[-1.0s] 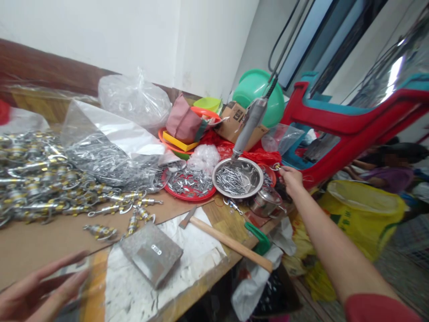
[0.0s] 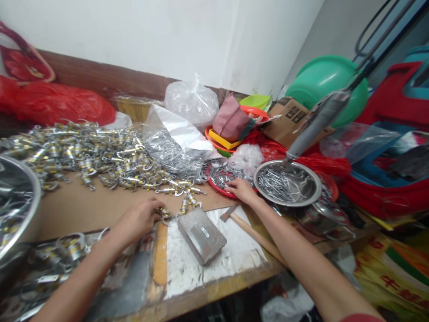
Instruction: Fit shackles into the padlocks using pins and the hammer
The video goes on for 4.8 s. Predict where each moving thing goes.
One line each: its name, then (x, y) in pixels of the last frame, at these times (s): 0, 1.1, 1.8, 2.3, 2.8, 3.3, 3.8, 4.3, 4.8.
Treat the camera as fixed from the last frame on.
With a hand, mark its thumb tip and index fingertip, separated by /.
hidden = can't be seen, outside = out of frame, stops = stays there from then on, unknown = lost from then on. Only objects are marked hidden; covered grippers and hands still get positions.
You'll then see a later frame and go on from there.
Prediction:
silver and brass padlock: (164, 214) (200, 241) (201, 243) (195, 244) (195, 266) (195, 257) (195, 252) (194, 254) (189, 249)
left hand: (160, 214)/(167, 211) (194, 243)/(190, 218) (197, 241)/(202, 234) (192, 249)/(193, 254) (193, 253)/(195, 259) (197, 246)/(186, 217) (194, 246)/(183, 211) (193, 248)/(185, 213) (193, 245)/(189, 215)
right hand: (225, 187)/(226, 186) (206, 227)/(201, 228) (204, 235)/(205, 230) (210, 264)/(198, 264) (198, 272)/(194, 267) (204, 233)/(205, 216) (203, 233)/(194, 227) (199, 239)/(187, 242) (200, 256)/(188, 245)

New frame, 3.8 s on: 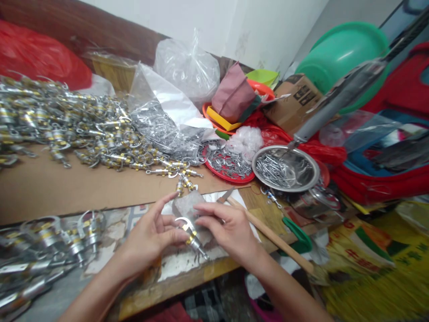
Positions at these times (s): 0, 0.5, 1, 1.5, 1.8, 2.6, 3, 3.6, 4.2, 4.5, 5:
wooden-handled hammer: (264, 230) (264, 230) (264, 230) (264, 230) (264, 230) (251, 218) (238, 215) (244, 214) (267, 231) stops
silver and brass padlock: (192, 237) (191, 239) (186, 234) (191, 238) (192, 238) (191, 239) (191, 238) (191, 239) (203, 234) stops
left hand: (191, 231)/(178, 194) (190, 233)/(180, 196) (190, 230)/(185, 198) (191, 234)/(182, 199) (191, 234)/(182, 198) (191, 233)/(181, 198) (191, 232)/(180, 195) (192, 232)/(192, 214) (199, 230)/(199, 219) (200, 228)/(200, 225) (201, 230)/(206, 228)
right hand: (201, 217)/(192, 211) (197, 224)/(183, 227) (198, 241)/(184, 230) (191, 228)/(183, 227) (193, 227)/(190, 227) (247, 220)/(246, 209) (248, 237)/(235, 213) (245, 216)/(240, 205) (204, 212)/(195, 200) (226, 168)/(222, 162) (222, 170)/(222, 165)

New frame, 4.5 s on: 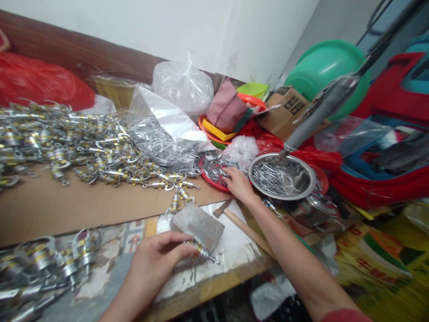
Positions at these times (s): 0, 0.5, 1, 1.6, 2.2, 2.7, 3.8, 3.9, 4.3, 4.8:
silver and brass padlock: (200, 250) (200, 249) (198, 247) (196, 245) (197, 255) (198, 259) (197, 249) stops
left hand: (195, 244)/(195, 241) (195, 247)/(201, 243) (191, 250)/(198, 246) (190, 248)/(197, 236) (191, 251)/(194, 254) (196, 249)/(199, 251) (196, 245)/(180, 215) stops
right hand: (222, 178)/(219, 173) (219, 180)/(219, 176) (220, 179)/(218, 179) (202, 239)/(196, 234) (209, 270)/(199, 264) (208, 264)/(195, 261) (219, 190)/(217, 193) (207, 220)/(208, 226) (205, 241)/(199, 250) (199, 274)/(199, 267)

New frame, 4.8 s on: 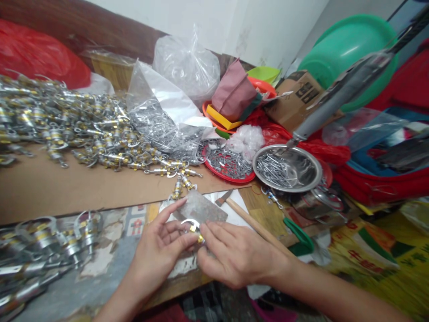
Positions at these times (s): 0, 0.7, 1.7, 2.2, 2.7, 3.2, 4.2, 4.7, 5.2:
wooden-handled hammer: (263, 232) (244, 213) (272, 236) stops
silver and brass padlock: (198, 234) (203, 237) (208, 238) (206, 237) (203, 236) (206, 240) (208, 236) (205, 235) (201, 232)
left hand: (199, 232)/(184, 201) (201, 231)/(180, 199) (197, 235)/(200, 236) (196, 236)/(204, 238) (195, 236)/(192, 209) (194, 238)/(197, 210) (201, 236)/(200, 224) (206, 235)/(187, 200) (203, 234)/(184, 200)
right hand: (202, 258)/(201, 251) (255, 234)/(243, 212) (219, 168)/(215, 166) (233, 166)/(228, 165) (206, 227)/(199, 230) (208, 229)/(195, 234) (212, 247)/(202, 243) (232, 169)/(227, 161) (217, 184)/(214, 182)

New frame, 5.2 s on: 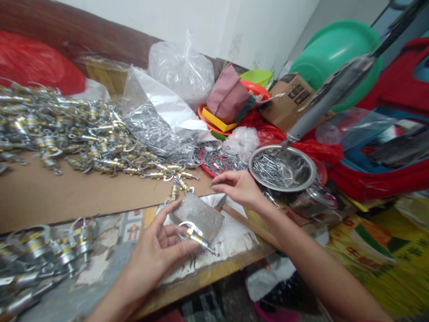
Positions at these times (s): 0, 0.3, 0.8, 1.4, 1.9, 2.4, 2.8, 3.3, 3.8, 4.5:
wooden-handled hammer: (256, 229) (256, 229) (256, 229) (239, 215) (242, 219) (252, 225) stops
silver and brass padlock: (195, 236) (196, 237) (195, 238) (195, 239) (182, 240) (119, 253) stops
silver and brass padlock: (174, 191) (174, 191) (174, 191) (174, 191) (174, 191) (172, 187) (169, 187) (189, 231) (186, 232) (189, 234)
left hand: (199, 238)/(181, 203) (200, 238)/(181, 203) (198, 239)/(181, 204) (201, 237)/(181, 203) (178, 242)/(163, 208) (179, 191)/(173, 188) (173, 196)/(174, 189) (190, 233)/(190, 222) (188, 233)/(181, 200) (182, 228)/(186, 229)
right hand: (214, 186)/(211, 185) (209, 230)/(203, 235) (219, 206)/(212, 203) (250, 233)/(237, 212) (242, 227)/(233, 207) (234, 169)/(232, 163) (219, 170)/(218, 168) (226, 163)/(223, 162) (194, 230)/(187, 216) (207, 252)/(189, 252)

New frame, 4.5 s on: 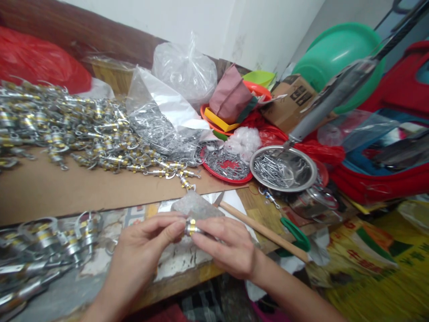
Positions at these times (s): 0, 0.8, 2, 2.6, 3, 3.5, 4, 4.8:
wooden-handled hammer: (259, 228) (259, 228) (259, 228) (259, 228) (259, 228) (241, 216) (233, 227) (256, 222)
silver and brass padlock: (191, 227) (190, 232) (195, 233) stops
left hand: (184, 222)/(187, 223) (193, 236)/(187, 208) (193, 227)/(179, 197) (193, 228)/(188, 203) (193, 228)/(181, 202) (193, 226)/(181, 200) (193, 227)/(177, 199) (190, 225)/(192, 225)
right hand: (208, 246)/(191, 244) (197, 241)/(190, 233) (209, 212)/(206, 215) (209, 221)/(198, 228) (185, 224)/(178, 225) (242, 220)/(239, 215) (245, 236)/(220, 218) (234, 174)/(229, 173)

